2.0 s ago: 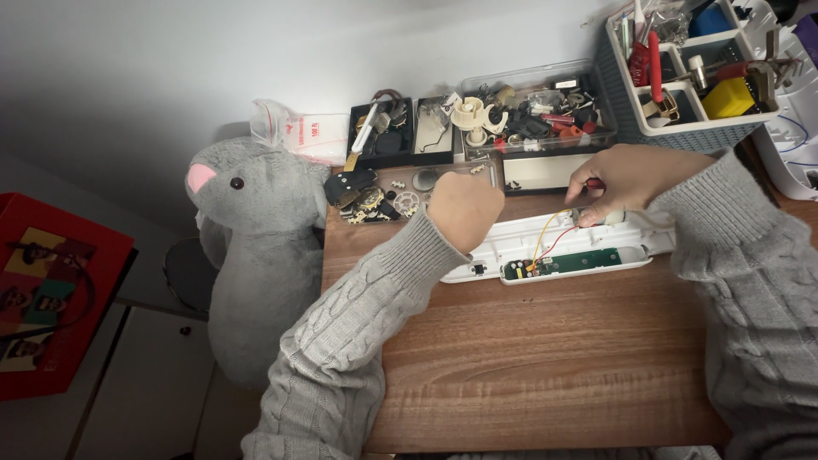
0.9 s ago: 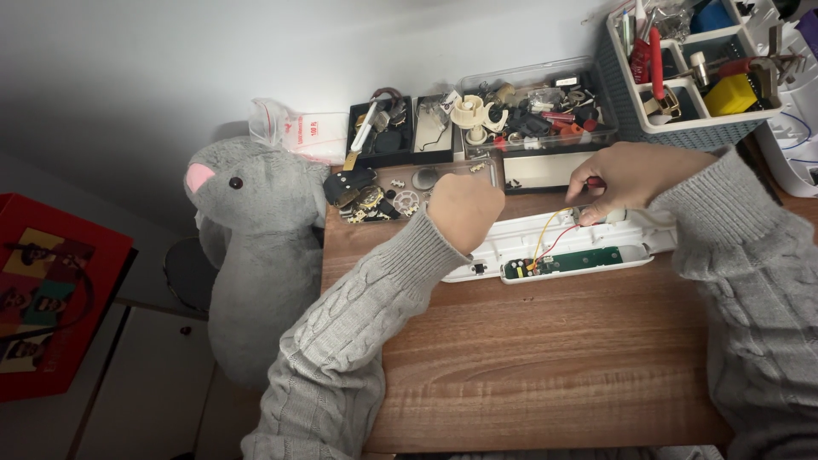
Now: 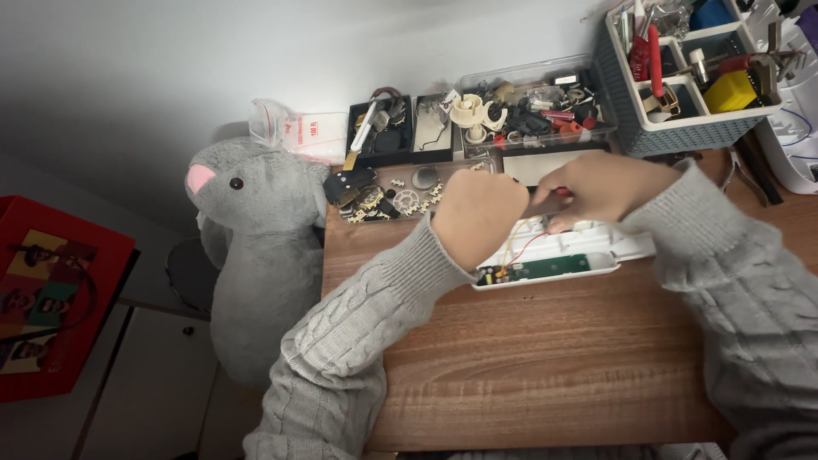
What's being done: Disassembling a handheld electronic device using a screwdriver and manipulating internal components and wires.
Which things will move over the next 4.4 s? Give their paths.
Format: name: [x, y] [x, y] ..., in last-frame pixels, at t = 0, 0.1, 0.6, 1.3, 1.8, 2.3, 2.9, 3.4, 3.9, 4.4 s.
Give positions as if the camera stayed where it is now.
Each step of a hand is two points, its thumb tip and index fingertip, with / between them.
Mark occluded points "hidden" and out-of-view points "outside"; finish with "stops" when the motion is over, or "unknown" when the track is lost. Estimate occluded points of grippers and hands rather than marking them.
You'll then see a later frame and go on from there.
opened white handheld device with green circuit board: [547, 249] [534, 252] [529, 256] [518, 257] [518, 257] [517, 257] [517, 257] [516, 256] [517, 257] [506, 257]
red-handled screwdriver: [561, 193] [548, 198] [585, 163] hidden hidden hidden [636, 169] [619, 175] [616, 176] [606, 184]
small white retaining plate: hidden hidden hidden hidden hidden hidden [605, 193] [605, 193] [605, 193] [592, 204]
left hand: [506, 199]/[494, 225] [505, 213]/[505, 229] [546, 246]/[522, 226] [502, 218]/[505, 237] [500, 222]/[506, 239] [501, 222]/[505, 241] [502, 221]/[504, 239] [501, 220]/[503, 239] [505, 229]/[506, 233] [557, 210]/[513, 203]
right hand: [554, 233]/[532, 210] [529, 237]/[537, 224] [558, 194]/[546, 176] [697, 176]/[721, 172] [705, 201]/[733, 189] [705, 181]/[715, 183] [633, 195]/[653, 188] [631, 198]/[639, 194] [615, 204]/[631, 196] [618, 207]/[623, 200]

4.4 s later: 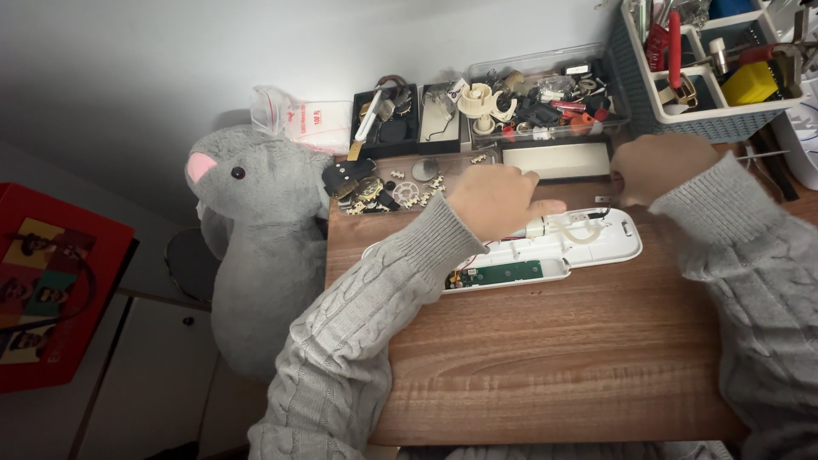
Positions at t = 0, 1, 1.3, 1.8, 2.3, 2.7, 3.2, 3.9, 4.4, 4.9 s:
opened white handheld device with green circuit board: [514, 252] [509, 269] [509, 269] [512, 268] [509, 262] [508, 262] [509, 261] [534, 268] stops
small white retaining plate: [603, 199] [581, 201] [581, 201] [583, 193] [582, 196] [582, 197] [581, 193] [586, 213] [596, 206] hidden
left hand: [567, 204]/[521, 197] [578, 248]/[533, 243] [576, 248]/[533, 242] [560, 258]/[523, 241] [557, 248]/[524, 231] [557, 251]/[522, 231] [557, 250]/[522, 231] [583, 222]/[567, 191] [595, 213]/[567, 210] [583, 215]/[595, 205]
right hand: [628, 202]/[634, 195] [600, 205]/[600, 206] [604, 202]/[606, 202] [607, 195]/[608, 197] [602, 197]/[606, 197] [605, 192]/[611, 197] [605, 193]/[614, 195] [606, 220]/[596, 212] [618, 230]/[622, 231] [611, 227]/[615, 226]

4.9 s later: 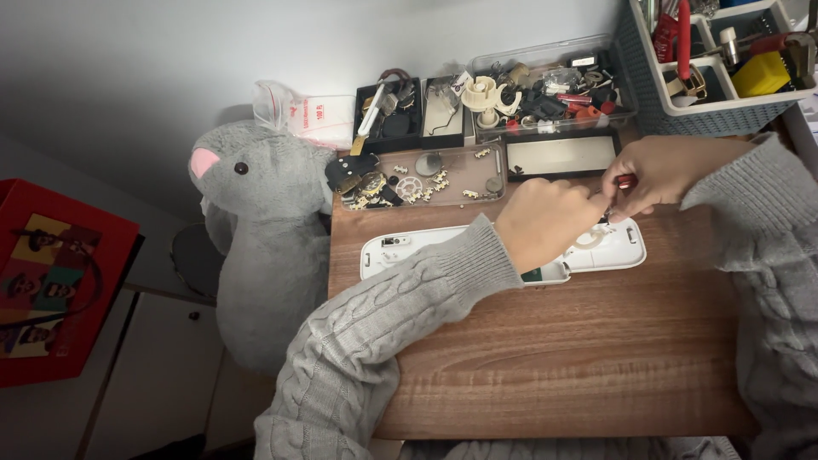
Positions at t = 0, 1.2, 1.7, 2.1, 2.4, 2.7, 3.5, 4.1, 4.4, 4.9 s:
red-handled screwdriver: [625, 181] [625, 182] [627, 180] [624, 182] [623, 182] [622, 183] [621, 182] [610, 187] stops
left hand: [585, 210]/[597, 200] [577, 221]/[586, 223] [567, 221]/[574, 226] [574, 220]/[571, 221] [571, 220]/[571, 225] [569, 227]/[565, 227] [567, 216]/[575, 221] [565, 225]/[571, 219] [562, 227]/[562, 229] [569, 221]/[569, 227]
right hand: [614, 222]/[618, 221] [612, 219]/[614, 227] [622, 223]/[617, 222] [614, 222]/[614, 224] [612, 222]/[612, 224] [611, 221]/[609, 224] [607, 216]/[604, 224] [599, 221]/[590, 219] [598, 221]/[593, 218] [599, 222]/[605, 215]

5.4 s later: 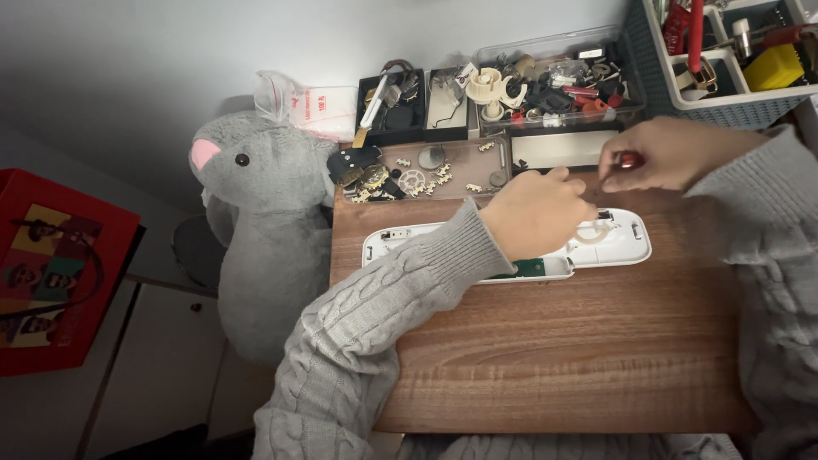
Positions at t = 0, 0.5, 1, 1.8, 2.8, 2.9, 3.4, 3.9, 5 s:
red-handled screwdriver: [628, 161] [621, 168] [618, 167] [622, 167] [616, 182] stops
right hand: [606, 191]/[607, 191] [617, 198]/[604, 199] [615, 197]/[602, 198] [606, 198]/[599, 206] [602, 215]/[599, 219] [599, 213]/[597, 220] [597, 212]/[598, 222] [600, 214]/[596, 218] [597, 216]/[606, 218]

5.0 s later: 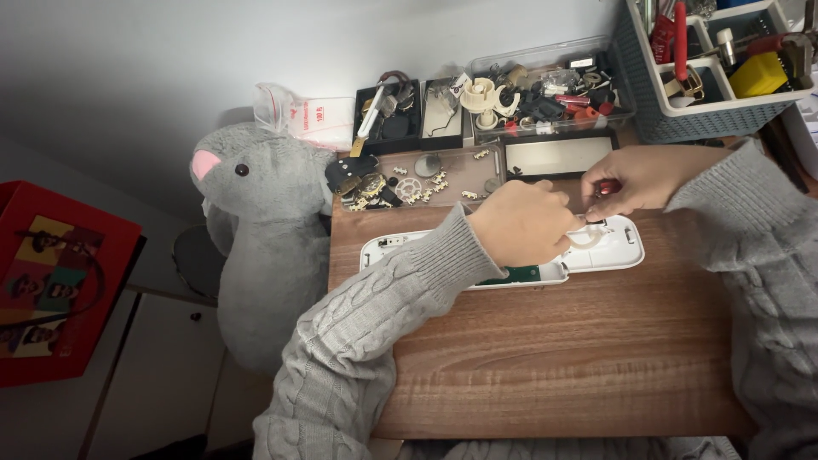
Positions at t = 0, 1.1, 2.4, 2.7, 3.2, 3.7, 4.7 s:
red-handled screwdriver: [607, 187] [596, 196] [594, 202] [596, 199] [616, 177] [623, 173] [609, 187]
right hand: [590, 220]/[600, 222] [594, 230]/[602, 228] [594, 232]/[614, 222] [600, 224]/[616, 219] [602, 198]/[627, 212] [621, 197]/[633, 197] [602, 219]/[597, 224]

